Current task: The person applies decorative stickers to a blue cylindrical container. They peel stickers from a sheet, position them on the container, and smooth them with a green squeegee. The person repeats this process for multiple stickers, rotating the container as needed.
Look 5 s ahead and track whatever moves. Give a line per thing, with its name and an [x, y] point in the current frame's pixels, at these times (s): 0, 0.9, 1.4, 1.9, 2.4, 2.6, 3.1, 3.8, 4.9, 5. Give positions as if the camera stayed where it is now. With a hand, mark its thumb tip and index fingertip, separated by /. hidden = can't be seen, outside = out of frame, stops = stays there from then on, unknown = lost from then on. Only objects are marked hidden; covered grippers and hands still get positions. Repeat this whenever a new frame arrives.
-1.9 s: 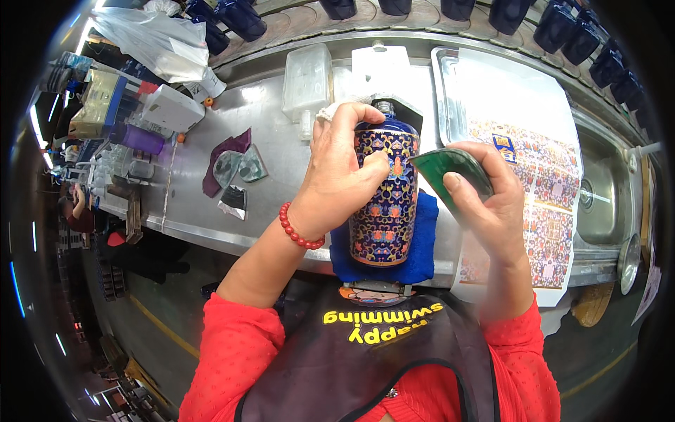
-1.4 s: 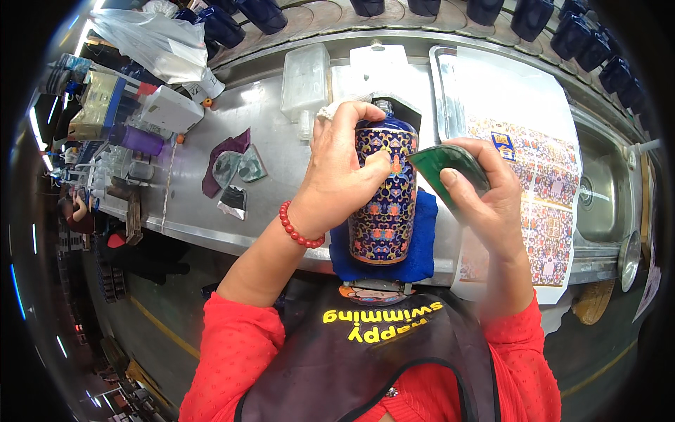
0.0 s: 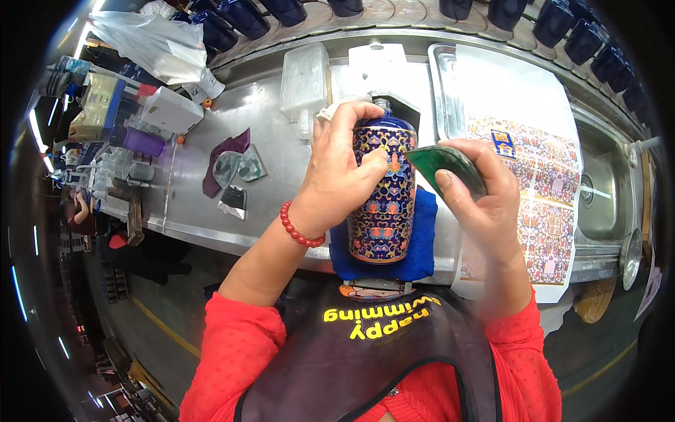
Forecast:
green squeegee: [445, 172] [423, 181] [433, 178] [436, 177] [437, 174] [435, 176] [442, 178] [426, 172] stops
left hand: [376, 154]/[375, 114] [378, 157]/[377, 113] [370, 156]/[369, 113] [370, 159]/[367, 115] [366, 162]/[364, 127] [369, 163]/[369, 143] [382, 155]/[372, 136] [366, 156]/[355, 131] [383, 218]/[374, 161] [383, 224]/[375, 161]
right hand: [441, 173]/[442, 147] [431, 188]/[423, 161] [432, 173]/[430, 151] [433, 171]/[433, 149] [435, 165]/[432, 147] [436, 165]/[434, 149] [443, 169]/[442, 153] [423, 166]/[422, 145] [420, 202]/[396, 164] [418, 203]/[396, 165]

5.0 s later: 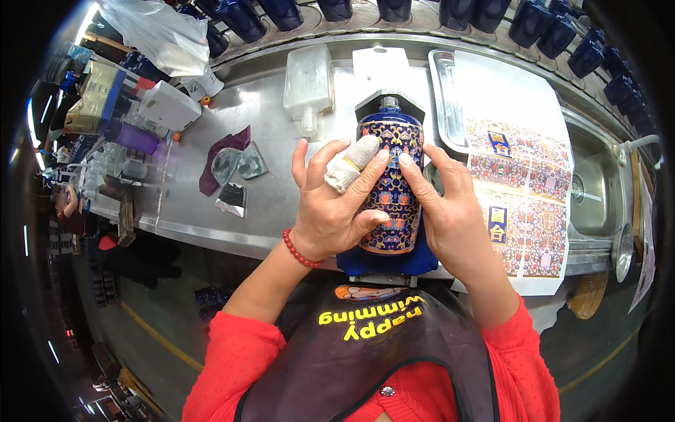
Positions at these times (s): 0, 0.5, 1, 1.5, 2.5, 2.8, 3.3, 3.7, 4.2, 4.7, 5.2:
green squeegee: [431, 172] [431, 180] [439, 181] [425, 188] [397, 203] [391, 183] [421, 196] [401, 198] [425, 204] [421, 257] [425, 251]
left hand: [394, 216]/[384, 156] [393, 229]/[381, 160] [396, 259]/[388, 185] [394, 252]/[378, 179] [397, 287]/[404, 245] [381, 243]/[353, 190] [382, 240]/[347, 180] [390, 244]/[352, 180] [392, 249]/[352, 175] stops
right hand: [423, 198]/[404, 160] [426, 205]/[405, 165] [433, 190]/[429, 156] [438, 192]/[419, 156] [422, 216]/[412, 202] [410, 196]/[396, 183] [423, 208]/[413, 188] [418, 224]/[404, 209] [425, 228]/[416, 212] [431, 252]/[430, 236] [453, 225]/[438, 203]

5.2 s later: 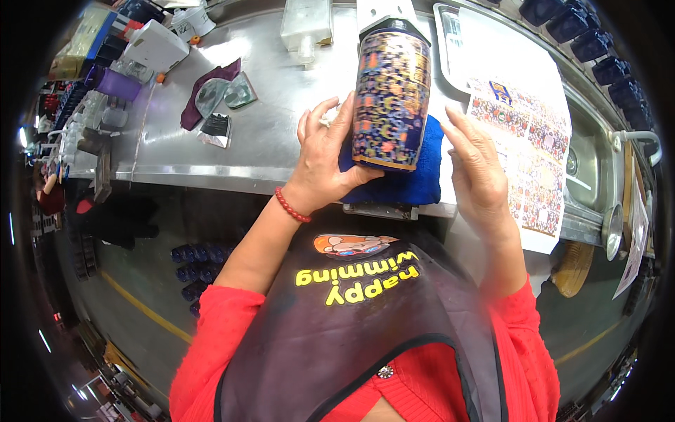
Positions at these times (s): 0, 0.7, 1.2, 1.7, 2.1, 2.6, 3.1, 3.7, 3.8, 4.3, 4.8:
green squeegee: [428, 180] [433, 175] [453, 170] [400, 208] [401, 174] [445, 184] [396, 211] [441, 172] [441, 172] [439, 173] [448, 177]
left hand: [389, 176]/[355, 93] [378, 154]/[351, 90] [390, 189]/[392, 138] [374, 168]/[356, 106] [391, 169]/[381, 100] [386, 164]/[369, 90] [379, 171]/[366, 98] [379, 166]/[367, 97] [379, 165]/[366, 97] [378, 159]/[366, 96] [383, 164]/[364, 95]
right hand: [457, 157]/[445, 126] [424, 187]/[404, 164] [441, 172]/[450, 153] [416, 212]/[407, 198] [415, 209]/[409, 199] [434, 191]/[437, 173] [420, 199]/[405, 193] [433, 186]/[395, 163] [432, 185]/[394, 162] [427, 186]/[390, 165] [439, 193]/[412, 164]

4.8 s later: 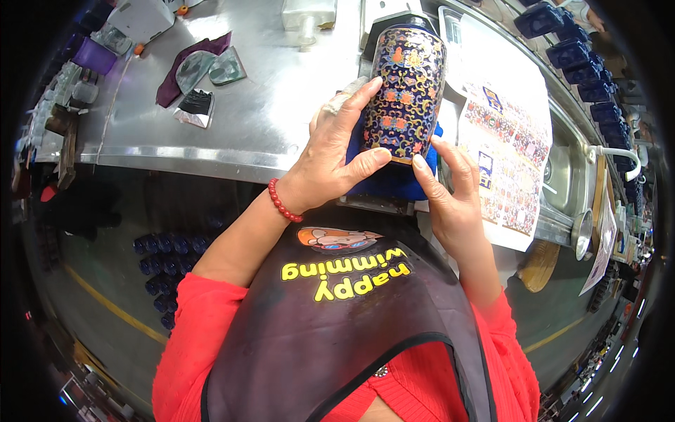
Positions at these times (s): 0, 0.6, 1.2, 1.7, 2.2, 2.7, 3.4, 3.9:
green squeegee: [445, 175] [441, 176] hidden hidden [456, 63] [456, 59] [464, 65] [461, 64]
left hand: [386, 158]/[374, 85] [389, 157]/[369, 79] [395, 153]/[377, 70] [413, 113]/[398, 43] unknown
right hand: [432, 190]/[413, 160] [432, 190]/[410, 164] [423, 145]/[435, 94] [422, 105]/[433, 53] [421, 94]/[422, 45] [421, 84]/[419, 40] [426, 90]/[431, 41] [426, 92]/[431, 45]

